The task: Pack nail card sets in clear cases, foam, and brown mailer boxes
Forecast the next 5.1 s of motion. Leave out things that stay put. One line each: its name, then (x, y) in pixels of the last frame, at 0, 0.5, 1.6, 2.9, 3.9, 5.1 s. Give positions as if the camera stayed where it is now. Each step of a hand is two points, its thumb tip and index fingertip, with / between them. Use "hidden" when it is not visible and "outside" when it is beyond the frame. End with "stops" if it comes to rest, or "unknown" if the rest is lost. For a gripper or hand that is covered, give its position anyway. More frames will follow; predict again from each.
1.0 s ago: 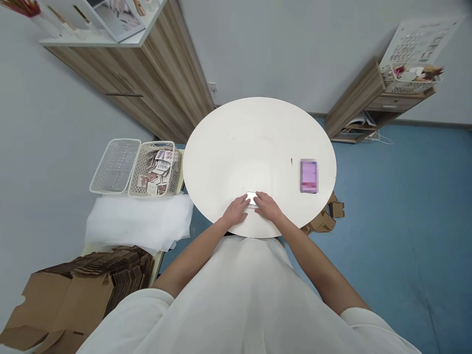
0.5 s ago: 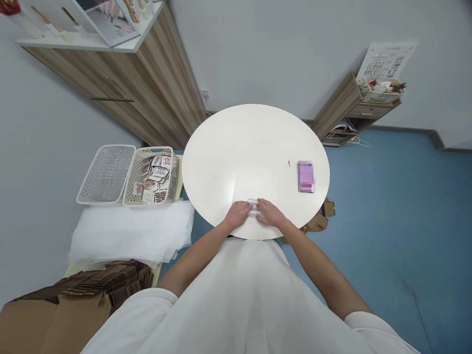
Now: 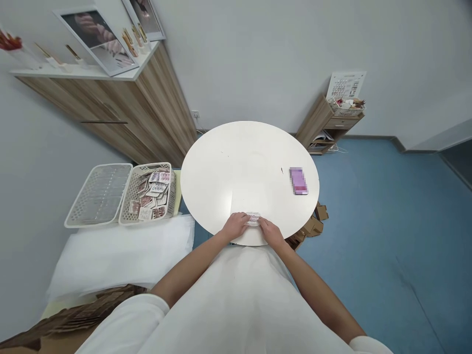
white foam wrapping sheet: (251, 211) (252, 204) (247, 199) (247, 204) (240, 210) (248, 206)
left hand: (248, 226)/(251, 220) (249, 208)/(250, 209) (249, 213)/(253, 203) (250, 222)/(252, 209) (233, 217)/(226, 216) (247, 219)/(249, 211)
right hand: (262, 227)/(256, 222) (262, 209)/(260, 208) (257, 197)/(256, 198) (261, 211)/(263, 213) (249, 218)/(249, 213) (251, 213)/(254, 208)

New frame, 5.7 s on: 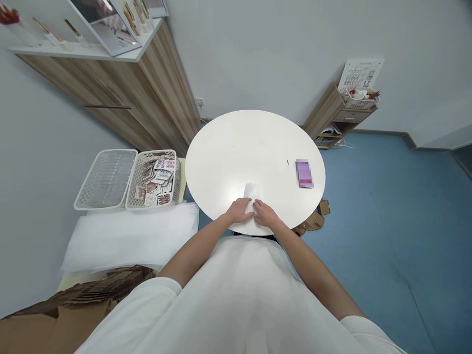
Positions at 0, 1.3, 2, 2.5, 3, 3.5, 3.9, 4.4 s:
white foam wrapping sheet: (251, 199) (249, 205) (244, 200) (207, 176) (201, 170) stops
left hand: (253, 216)/(254, 203) (243, 210)/(242, 205) (239, 208)/(236, 203) (201, 183)/(199, 179) (196, 176)/(195, 173) (197, 189)/(192, 183) (201, 211)/(198, 206) (198, 233)/(192, 225)
right hand: (257, 218)/(253, 209) (254, 217)/(253, 206) (249, 211)/(249, 202) (210, 188)/(211, 178) (204, 186)/(207, 172) (208, 196)/(214, 179) (225, 207)/(226, 191) (217, 221)/(213, 210)

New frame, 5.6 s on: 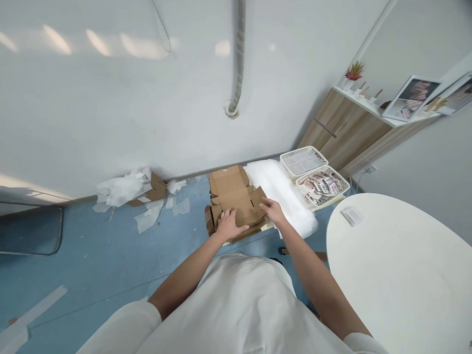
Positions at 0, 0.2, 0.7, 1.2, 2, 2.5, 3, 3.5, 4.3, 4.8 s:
brown cardboard mailer box: (236, 200) (236, 198) (237, 198) (237, 199) (246, 189) (313, 208) (406, 277) (393, 293) (402, 296) (391, 290)
left hand: (246, 225)/(237, 210) (246, 223)/(238, 211) (244, 224)/(240, 212) (240, 220)/(240, 220) (245, 219)/(250, 219) (305, 237)/(310, 234) (360, 255)/(349, 244) (361, 264)/(358, 264) (362, 294)/(375, 279) (368, 293)/(386, 278)
right hand: (259, 206)/(260, 198) (265, 202)/(264, 197) (269, 201)/(267, 199) (264, 207)/(264, 201) (269, 204)/(270, 194) (350, 231)/(346, 220) (465, 340)/(456, 326) outside/(420, 348) (445, 353)/outside (434, 319)/(429, 313)

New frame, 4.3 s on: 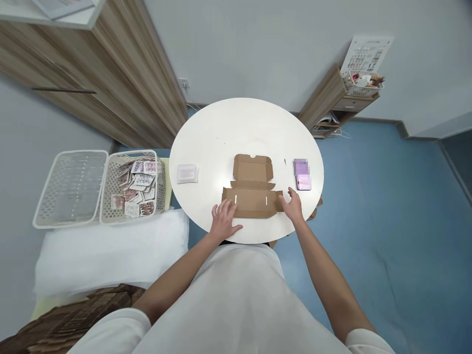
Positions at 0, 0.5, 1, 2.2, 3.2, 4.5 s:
brown cardboard mailer box: (253, 191) (251, 187) (246, 192) (239, 201) (236, 206) (249, 204)
left hand: (241, 224)/(237, 203) (244, 213)/(241, 189) (242, 218)/(243, 189) (228, 219)/(220, 208) (227, 236)/(221, 202) (244, 234)/(236, 201)
right hand: (281, 196)/(289, 186) (270, 177)/(269, 173) (260, 201)/(262, 184) (248, 226)/(248, 201) (248, 234)/(244, 204) (267, 218)/(268, 216)

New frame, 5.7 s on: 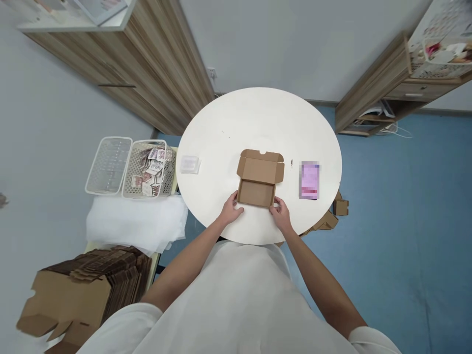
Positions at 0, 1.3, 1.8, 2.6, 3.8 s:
white foam wrapping sheet: (190, 164) (191, 166) (205, 180) (256, 193) (247, 197)
left hand: (241, 210)/(238, 190) (186, 169)/(186, 164) (201, 185)/(198, 180) (250, 200)/(250, 193) (230, 180)/(230, 177)
right hand: (272, 207)/(273, 198) (200, 169)/(204, 166) (213, 185)/(216, 181) (262, 204)/(260, 199) (274, 182)/(277, 178)

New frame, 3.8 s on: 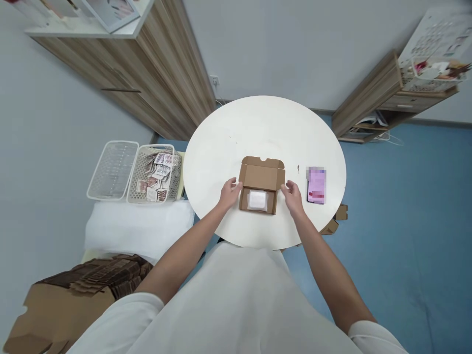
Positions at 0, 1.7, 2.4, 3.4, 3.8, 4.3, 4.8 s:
brown cardboard mailer box: (260, 187) (247, 207) stops
left hand: (241, 184)/(239, 181) (230, 206)/(236, 200) (230, 217)/(229, 201) (232, 205)/(233, 205) (231, 204)/(235, 193) (230, 202)/(234, 197) (228, 204)/(232, 197)
right hand: (284, 186)/(285, 182) (268, 214)/(264, 207) (258, 225)/(264, 213) (269, 211)/(266, 216) (269, 207)/(266, 204) (268, 208)/(265, 205) (265, 214)/(266, 208)

